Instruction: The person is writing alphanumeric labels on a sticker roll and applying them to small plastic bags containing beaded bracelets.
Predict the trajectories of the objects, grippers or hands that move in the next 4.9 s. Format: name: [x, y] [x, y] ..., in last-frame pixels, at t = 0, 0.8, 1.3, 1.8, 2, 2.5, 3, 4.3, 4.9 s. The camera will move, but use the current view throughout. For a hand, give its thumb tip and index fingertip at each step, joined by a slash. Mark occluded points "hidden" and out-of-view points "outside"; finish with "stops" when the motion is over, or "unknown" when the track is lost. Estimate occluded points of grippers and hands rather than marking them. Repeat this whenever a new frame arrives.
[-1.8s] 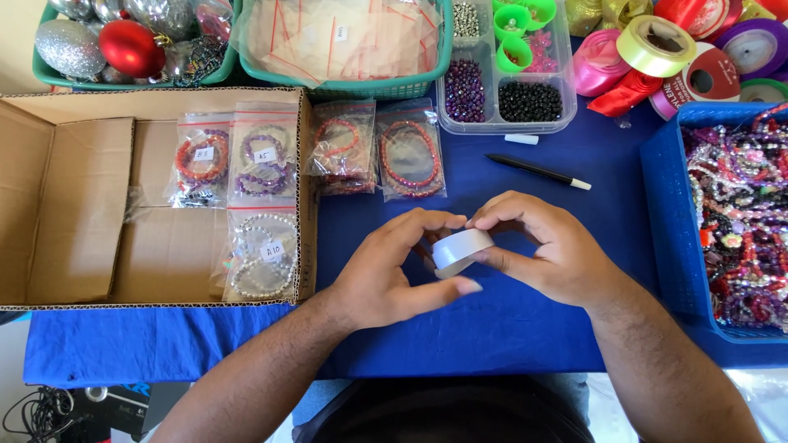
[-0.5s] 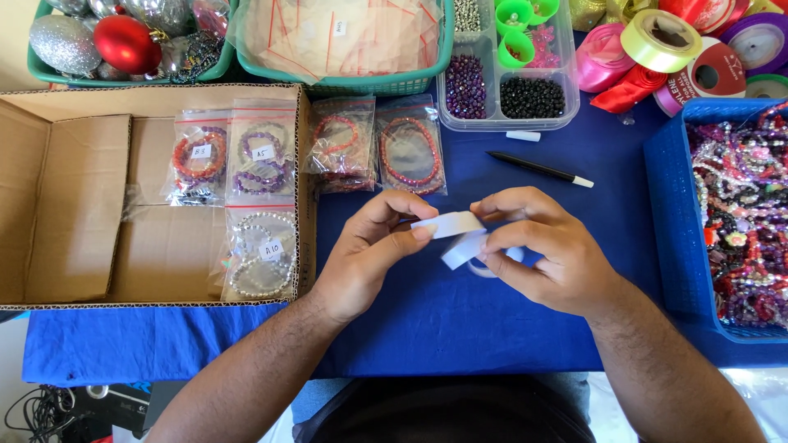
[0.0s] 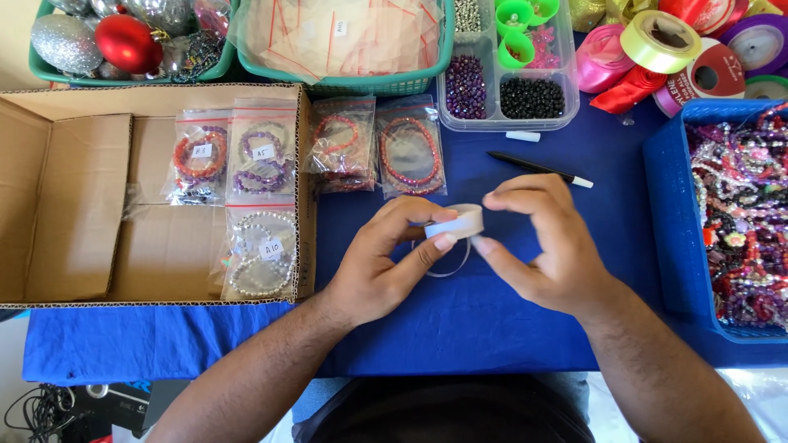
black marker with white end: [539, 167] [539, 167] [527, 170] [544, 180] [604, 205] [562, 277] [546, 282] [543, 286] [558, 280]
left hand: [444, 243]/[451, 218] [448, 256]/[453, 222] [451, 258]/[453, 226] [449, 258]/[456, 225] [451, 259]/[457, 227] [446, 256]/[455, 224] stops
right hand: [482, 243]/[494, 203] [478, 262]/[484, 207] [524, 182]/[536, 170] [555, 205]/[552, 141] [605, 193]/[566, 193] [506, 263]/[492, 240] [488, 258]/[497, 250] [484, 258]/[498, 256] [500, 254]/[509, 249]

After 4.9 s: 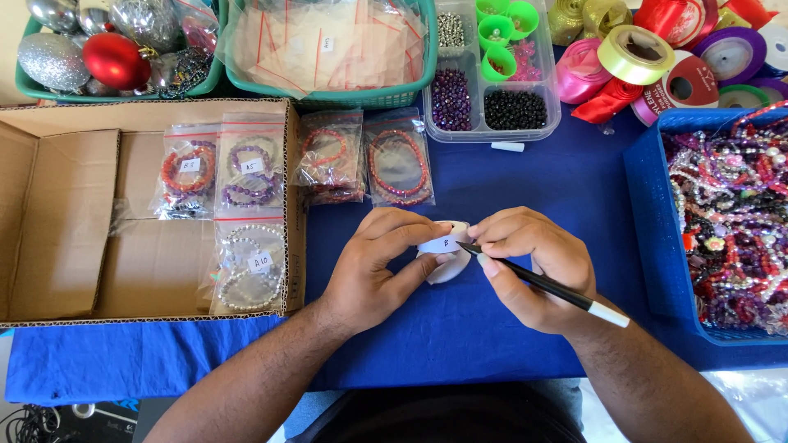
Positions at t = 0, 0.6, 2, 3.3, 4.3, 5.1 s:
black marker with white end: [542, 283] [540, 278] [536, 281] [545, 219] [516, 174] [526, 183]
left hand: [435, 266]/[443, 230] [433, 268]/[443, 230] [436, 272]/[442, 236] [432, 271]/[439, 236] [437, 270]/[441, 236] [431, 257]/[429, 218]
right hand: [487, 259]/[496, 254] [487, 261]/[490, 254] [480, 267]/[486, 259] [530, 201]/[537, 170] [514, 186]/[500, 166] [446, 253]/[461, 220]

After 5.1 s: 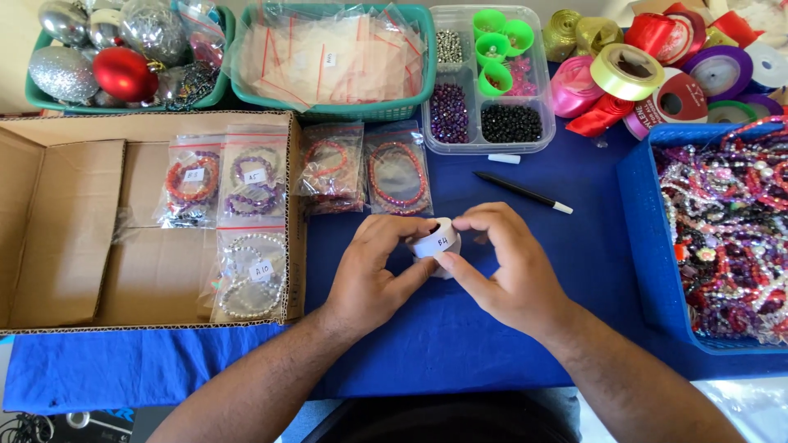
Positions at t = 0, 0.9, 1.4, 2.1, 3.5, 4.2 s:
white sticker roll: [436, 240] [437, 237] [443, 236] [446, 239] [455, 249] [455, 249]
small plastic bag with red beaded bracelet: [398, 171] [398, 171] [398, 171] [398, 171] [403, 194] [449, 210]
small white sticker marked B4: [442, 241] [455, 234] [455, 232] [490, 203] [476, 205] [470, 217]
left hand: [430, 264]/[428, 225] [437, 264]/[434, 231] [435, 261]/[435, 231] [439, 274]/[447, 241] [407, 243]/[402, 225] [439, 269]/[436, 256]
right hand: [445, 260]/[459, 227] [451, 246]/[457, 214] [451, 245]/[465, 232] [482, 230]/[497, 203] [477, 230]/[485, 209] [495, 250]/[479, 218]

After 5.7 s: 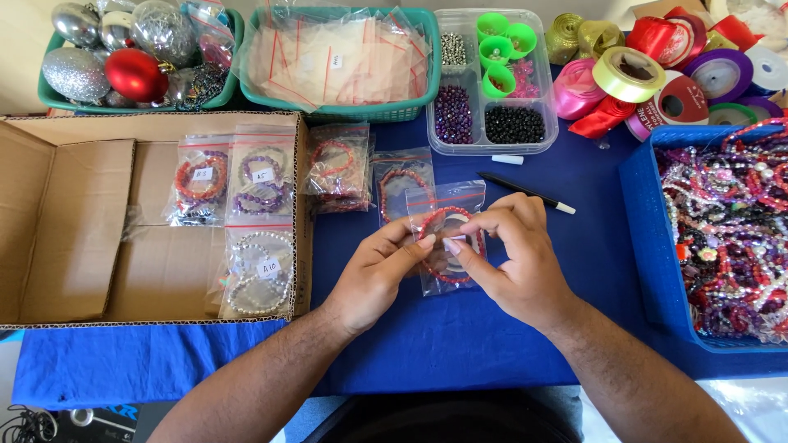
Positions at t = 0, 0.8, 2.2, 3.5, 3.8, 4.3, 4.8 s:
white sticker roll: [456, 244] [456, 244] [456, 244] [454, 245] [460, 246] [460, 254] [470, 261]
small plastic bag with red beaded bracelet: [448, 239] [446, 240] [351, 209] [195, 179] stops
small white sticker marked B4: [454, 239] [450, 248] [353, 214] [196, 177] stops
left hand: [426, 240]/[446, 220] [433, 250]/[439, 223] [341, 227]/[329, 193] [433, 286]/[451, 242] [430, 283]/[451, 242] [448, 283]/[455, 245] [449, 285]/[450, 237]
right hand: [455, 247]/[468, 232] [467, 244]/[466, 245] [487, 234]/[492, 229] [463, 286]/[459, 260] [468, 280]/[470, 253] [469, 276]/[469, 257] [477, 260]/[475, 259]

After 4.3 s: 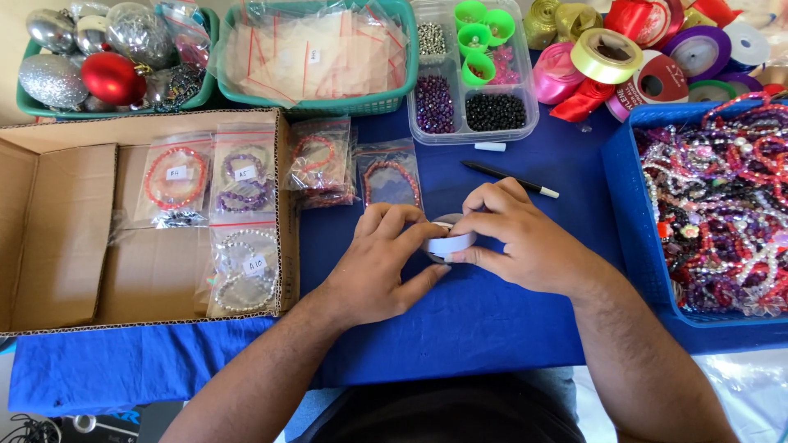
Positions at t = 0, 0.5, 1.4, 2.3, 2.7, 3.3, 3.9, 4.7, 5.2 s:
white sticker roll: [449, 240] [459, 247] [436, 238] [438, 232] [435, 233] [446, 247] [440, 239] stops
black marker with white end: [510, 178] [510, 178] [510, 178] [510, 178] [510, 178] [507, 177] [524, 179] [488, 223] [491, 218]
left hand: [438, 270]/[444, 231] [439, 272]/[438, 223] [417, 255]/[413, 239] [424, 249]/[424, 215] [422, 250]/[427, 217] [433, 268]/[445, 239] [429, 259]/[437, 224] [423, 256]/[427, 219] [424, 257]/[425, 222]
right hand: [459, 262]/[458, 243] [466, 246]/[465, 245] [452, 252]/[446, 226] [451, 246]/[447, 209] [448, 245]/[444, 211] [497, 180]/[510, 164] [526, 164]/[541, 145] [449, 258]/[455, 218] [451, 252]/[458, 223]

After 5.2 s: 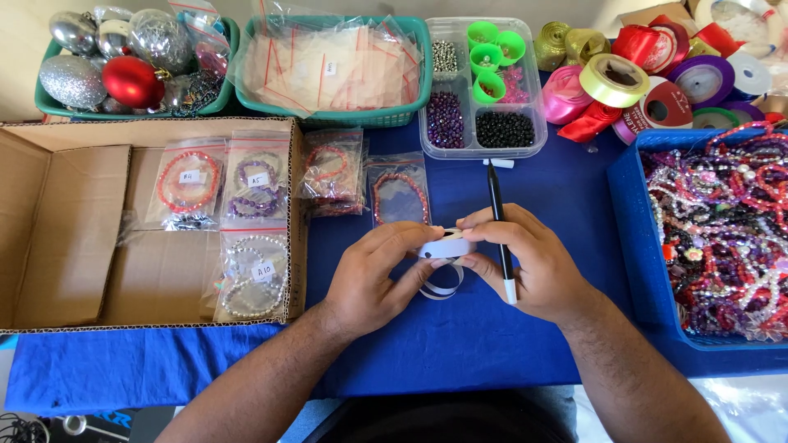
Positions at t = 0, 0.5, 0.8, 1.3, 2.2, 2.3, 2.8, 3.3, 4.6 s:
black marker with white end: [501, 231] [528, 233] [538, 266] [529, 288] [523, 291] [523, 290] [526, 291] [523, 292] [530, 287]
right hand: [460, 263]/[469, 234] [524, 242]/[508, 196] [501, 255]/[498, 236] [485, 278]/[480, 252] [472, 269]/[476, 261] stops

